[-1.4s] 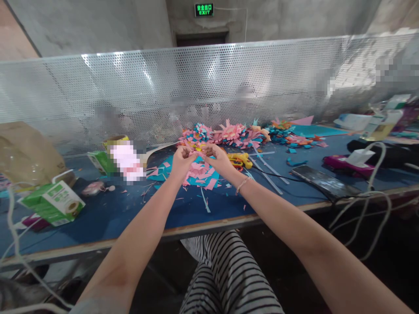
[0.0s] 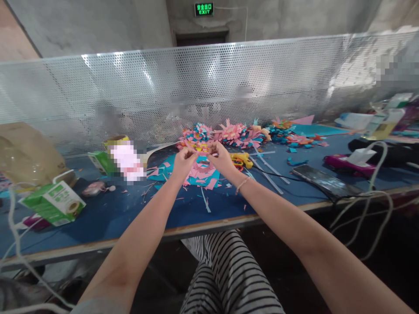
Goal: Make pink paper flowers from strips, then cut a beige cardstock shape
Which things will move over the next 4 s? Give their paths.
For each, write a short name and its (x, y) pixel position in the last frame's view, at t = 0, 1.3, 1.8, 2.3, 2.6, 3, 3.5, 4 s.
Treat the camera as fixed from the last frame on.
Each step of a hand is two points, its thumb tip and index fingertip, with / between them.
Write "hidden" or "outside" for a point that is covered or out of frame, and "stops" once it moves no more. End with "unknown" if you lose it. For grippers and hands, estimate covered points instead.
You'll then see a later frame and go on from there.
left hand: (198, 154)/(196, 156) (198, 155)/(197, 156) (201, 156)/(201, 157) (202, 157)/(202, 159) stops
right hand: (208, 156)/(208, 148) (208, 154)/(211, 157) (206, 156)/(207, 156) (207, 156)/(208, 158) (204, 157)/(207, 160) (205, 158)/(206, 160) (204, 159)/(205, 163) (205, 160)/(207, 164)

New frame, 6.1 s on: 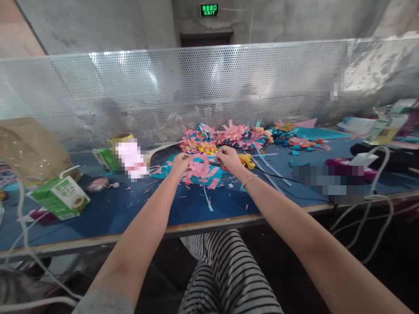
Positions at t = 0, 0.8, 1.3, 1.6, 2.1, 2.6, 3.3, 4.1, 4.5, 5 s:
yellow hot glue gun: (247, 160) (241, 158) (255, 158) (266, 158) stops
left hand: (193, 157)/(192, 158) (192, 161)/(191, 162) (192, 162)/(190, 164) (190, 159)/(188, 159) (204, 157)/(206, 155) (205, 159)/(206, 160) (204, 156)/(203, 158) (206, 158)/(204, 161) (204, 160)/(202, 162) (187, 159)/(186, 164)
right hand: (217, 155)/(220, 156) (239, 155)/(242, 155) unknown

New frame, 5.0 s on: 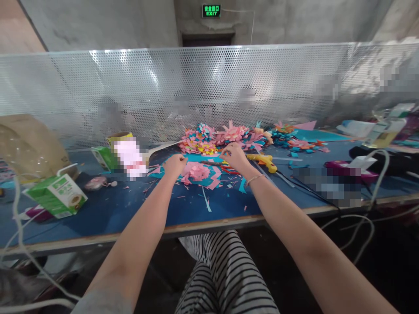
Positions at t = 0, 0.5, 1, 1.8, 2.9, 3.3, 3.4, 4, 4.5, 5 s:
red and yellow handled scissors: (226, 167) (226, 167) (226, 167) (226, 167) (223, 168) (220, 158) (221, 157) (226, 154) (224, 152) (223, 153)
right hand: (220, 156)/(222, 156) (231, 151)/(228, 152) (234, 154)/(228, 152) (230, 156)/(225, 154) (226, 169)/(225, 164) (226, 165)/(226, 154) (223, 161)/(225, 151) (220, 148)/(224, 149) (216, 150)/(221, 150) (214, 152)/(220, 151)

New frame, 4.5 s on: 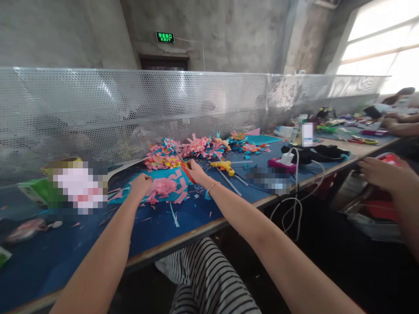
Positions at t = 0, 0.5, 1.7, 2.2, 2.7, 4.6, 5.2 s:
pink fringed paper flower: (162, 188) (162, 188) (162, 189) (165, 188) (163, 187) (159, 178) (146, 174)
left hand: (149, 178)/(151, 181) (155, 178)/(152, 181) (154, 176)/(154, 183) (159, 181)/(157, 181) (159, 174)/(154, 175) (166, 174)/(164, 175) (143, 167)/(146, 170)
right hand: (181, 167)/(186, 166) (179, 169)/(185, 167) (179, 172)/(184, 170) (182, 168)/(185, 165) (184, 164)/(191, 158) (185, 170)/(191, 164) (185, 176)/(186, 170)

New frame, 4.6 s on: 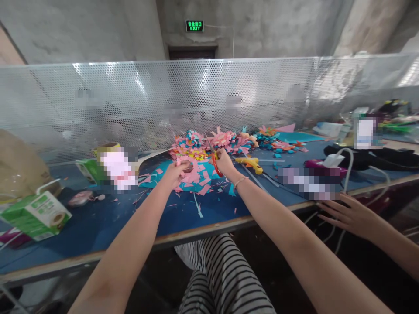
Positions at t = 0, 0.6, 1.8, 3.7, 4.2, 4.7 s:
pink fringed paper flower: (185, 166) (172, 161) (164, 155) (168, 150) stops
red and yellow handled scissors: (215, 162) (209, 163) (207, 174) stops
left hand: (191, 163)/(189, 163) (170, 154)/(172, 157) (172, 154)/(164, 152) (176, 151)/(169, 150) stops
right hand: (210, 161)/(215, 155) (209, 167)/(210, 161) (240, 171)/(237, 156) (325, 142)/(303, 129) unknown

